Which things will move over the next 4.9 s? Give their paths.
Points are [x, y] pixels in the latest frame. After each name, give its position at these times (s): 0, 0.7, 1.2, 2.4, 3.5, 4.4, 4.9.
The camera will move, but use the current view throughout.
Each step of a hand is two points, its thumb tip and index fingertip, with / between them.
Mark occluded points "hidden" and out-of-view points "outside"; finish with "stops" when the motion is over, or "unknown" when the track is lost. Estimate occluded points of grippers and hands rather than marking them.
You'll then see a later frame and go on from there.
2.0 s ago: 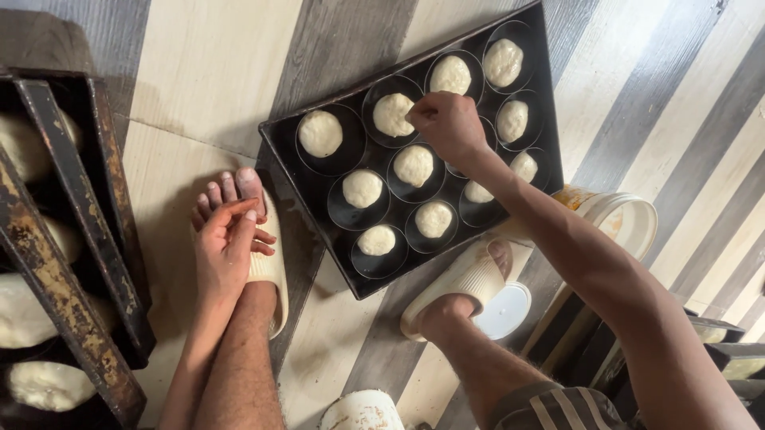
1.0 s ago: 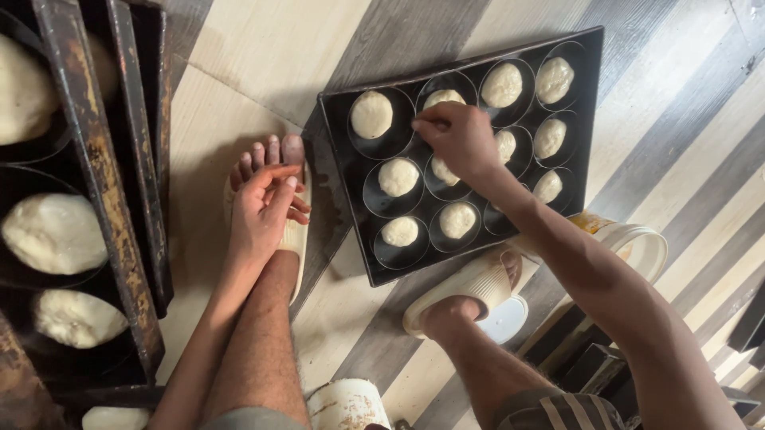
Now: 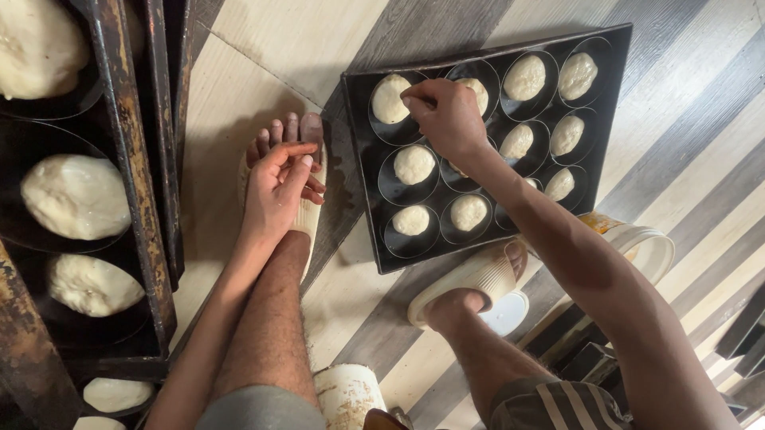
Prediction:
black baking tray with twelve dough rounds: [480, 146] [480, 146] [480, 146] [567, 174] outside outside outside
left hand: [307, 161]/[315, 149] [301, 158]/[310, 148] [318, 159]/[319, 150] [267, 151]/[210, 155] outside [134, 56]/[114, 35] unknown
right hand: [407, 101]/[406, 97] [433, 173]/[429, 167] [637, 284]/[641, 278] unknown

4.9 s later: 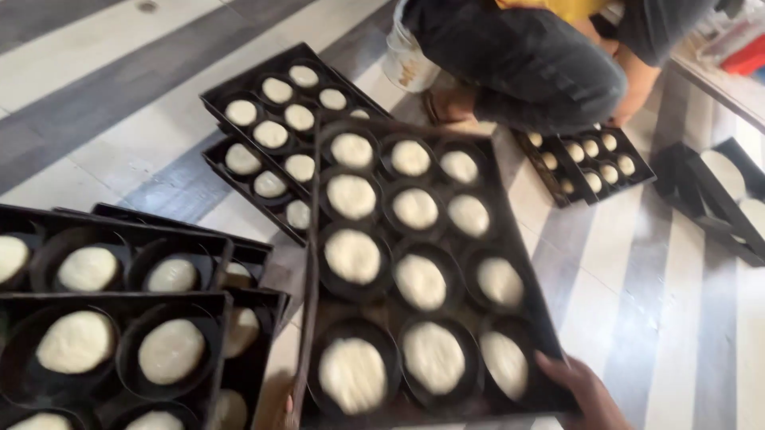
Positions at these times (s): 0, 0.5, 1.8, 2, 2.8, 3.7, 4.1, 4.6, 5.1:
black baking tray with twelve dough rounds: [421, 257] [498, 377] [513, 395] [517, 399] [524, 387] stops
right hand: [546, 388]/[543, 356] outside outside outside outside outside outside outside outside

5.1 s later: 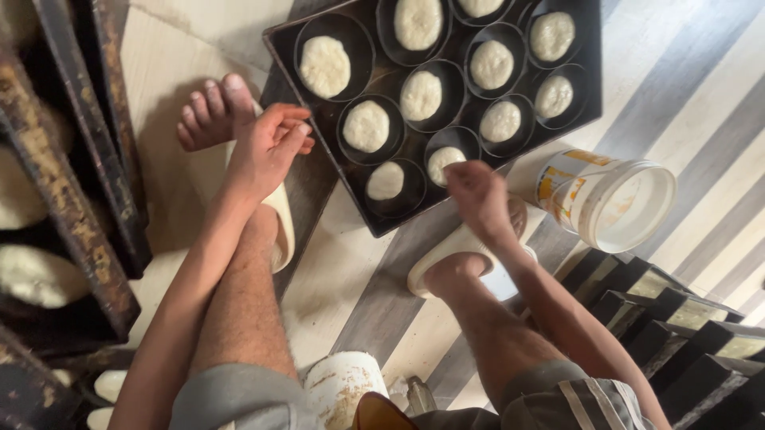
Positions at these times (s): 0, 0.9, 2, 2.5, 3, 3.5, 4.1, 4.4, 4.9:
right hand: [448, 172]/[448, 166] [625, 202]/[626, 192] [574, 114]/[571, 112] [560, 113]/[558, 113] [578, 75]/[576, 76] [579, 55]/[577, 54] [523, 76]/[522, 74] [522, 77]/[521, 75] [505, 83]/[504, 82]

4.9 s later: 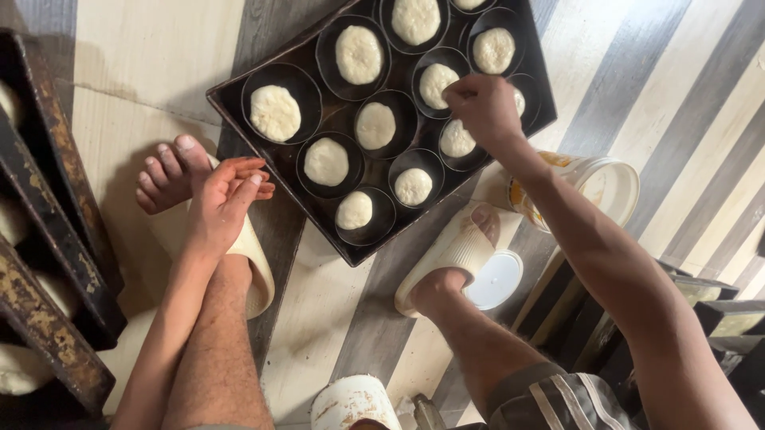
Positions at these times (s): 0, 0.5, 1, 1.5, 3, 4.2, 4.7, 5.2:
left hand: [256, 176]/[262, 162] [253, 178]/[260, 162] [258, 165]/[224, 155] [257, 165]/[196, 159] [252, 157]/[262, 143] [236, 150]/[246, 134] [245, 162]/[255, 148] [258, 164]/[265, 149]
right hand: [448, 95]/[447, 93] [389, 124]/[390, 119] [353, 161]/[349, 152] [337, 160]/[338, 154] [364, 143]/[369, 133] [288, 67]/[295, 60] [358, 35]/[366, 30] outside

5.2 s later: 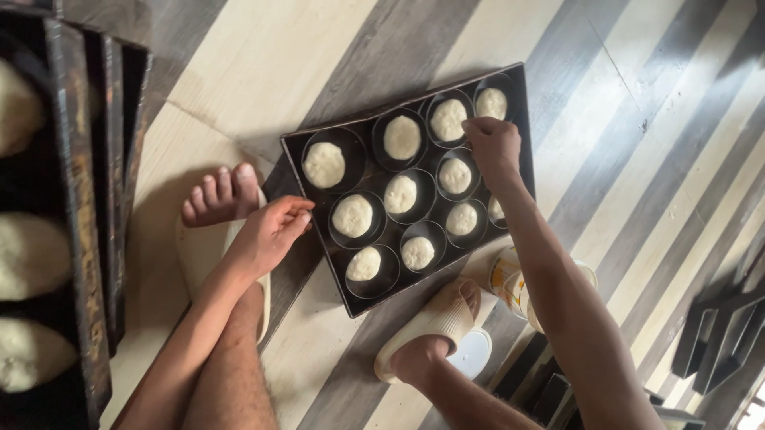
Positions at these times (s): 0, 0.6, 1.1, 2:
left hand: [307, 217]/[312, 207] [311, 212]/[316, 201] [309, 212]/[311, 207] [320, 220]/[301, 224]
right hand: [466, 125]/[466, 125] [483, 124]/[479, 122] [509, 109]/[508, 110] [579, 313]/[579, 304]

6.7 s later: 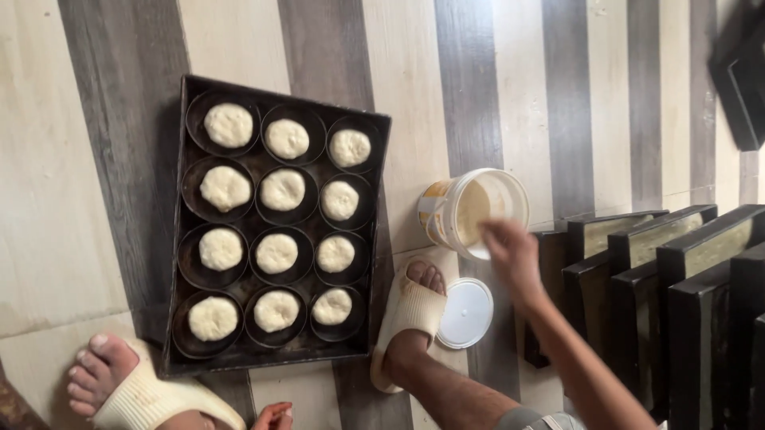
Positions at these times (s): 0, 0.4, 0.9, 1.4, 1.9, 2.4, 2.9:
left hand: [292, 403]/[293, 393] [294, 417]/[293, 406] [115, 284]/[104, 287] [118, 285]/[90, 281] [118, 290]/[91, 278] [107, 290]/[92, 288] [111, 290]/[94, 286]
right hand: [479, 234]/[475, 225] [482, 192]/[478, 185] [374, 273]/[373, 265] [345, 272]/[348, 267] [358, 224]/[360, 218] [355, 218]/[356, 211] [356, 217]/[357, 211]

